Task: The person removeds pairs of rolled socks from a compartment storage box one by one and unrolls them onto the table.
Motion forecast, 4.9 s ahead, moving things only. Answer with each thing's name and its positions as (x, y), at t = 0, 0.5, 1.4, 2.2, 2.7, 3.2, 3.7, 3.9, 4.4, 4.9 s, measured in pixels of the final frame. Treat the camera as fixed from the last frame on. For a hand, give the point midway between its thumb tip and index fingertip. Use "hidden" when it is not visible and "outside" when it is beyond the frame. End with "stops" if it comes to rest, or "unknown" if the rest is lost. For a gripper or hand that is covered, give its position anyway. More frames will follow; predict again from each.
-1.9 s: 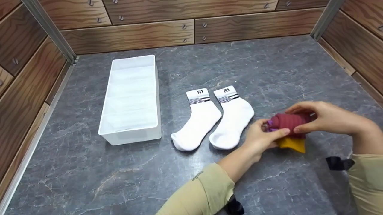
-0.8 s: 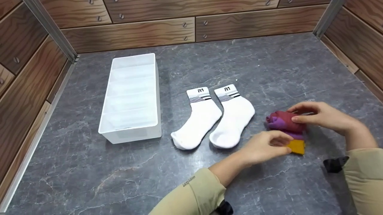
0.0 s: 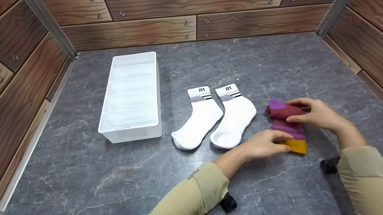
maroon sock with yellow cuff: (287, 122) (286, 119) (285, 116) (280, 122) stops
left hand: (295, 145) (300, 147) (299, 146) (297, 154) (299, 152) (298, 158) (295, 153) (281, 136) (246, 127) (233, 132)
right hand: (289, 113) (291, 104) (290, 97) (287, 94) (280, 103) (280, 95) stops

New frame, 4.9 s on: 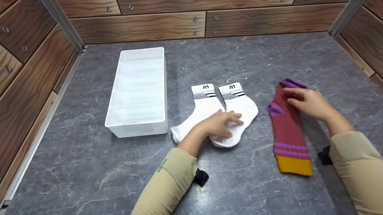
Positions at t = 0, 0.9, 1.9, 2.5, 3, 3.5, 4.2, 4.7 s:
maroon sock with yellow cuff: (288, 124) (288, 125) (285, 121) (290, 117) (292, 118) (292, 119) (306, 128) (305, 137)
white ankle sock with black stripes: (239, 113) (228, 111) stops
white ankle sock with black stripes: (203, 113) (195, 115) stops
left hand: (240, 132) (282, 146) (291, 158) (271, 137) (279, 141) (289, 143) (279, 134) (280, 132)
right hand: (287, 97) (288, 103) (295, 105) (315, 110) (322, 111) (315, 109) (338, 135) (338, 152)

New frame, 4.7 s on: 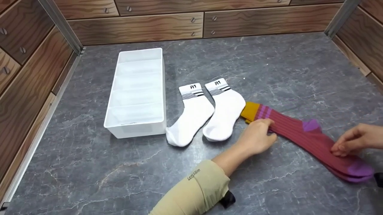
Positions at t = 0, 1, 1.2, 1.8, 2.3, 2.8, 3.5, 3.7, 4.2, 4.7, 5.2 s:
maroon sock with yellow cuff: (303, 136) (302, 138) (297, 137) (295, 137) (291, 135) (275, 120) (262, 108) stops
maroon sock with yellow cuff: (299, 140) (298, 141) (294, 140) (291, 141) (287, 137) (270, 122) (257, 109) stops
left hand: (278, 131) (292, 140) (287, 135) (292, 142) (317, 180) (288, 152) (271, 137) (273, 136) (263, 136) (262, 130) (261, 131)
right hand: (336, 150) (316, 151) (310, 152) (304, 127) (282, 119) (272, 105) (261, 95) (264, 92) (267, 97) (265, 94) (262, 89)

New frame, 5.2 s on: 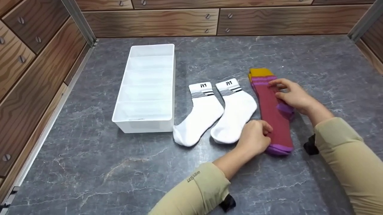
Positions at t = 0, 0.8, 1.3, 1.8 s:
maroon sock with yellow cuff: (273, 110) (300, 112) (307, 115) (306, 116)
left hand: (272, 136) (302, 139) (314, 145) (313, 148)
right hand: (275, 92) (301, 90) (307, 96) (305, 100)

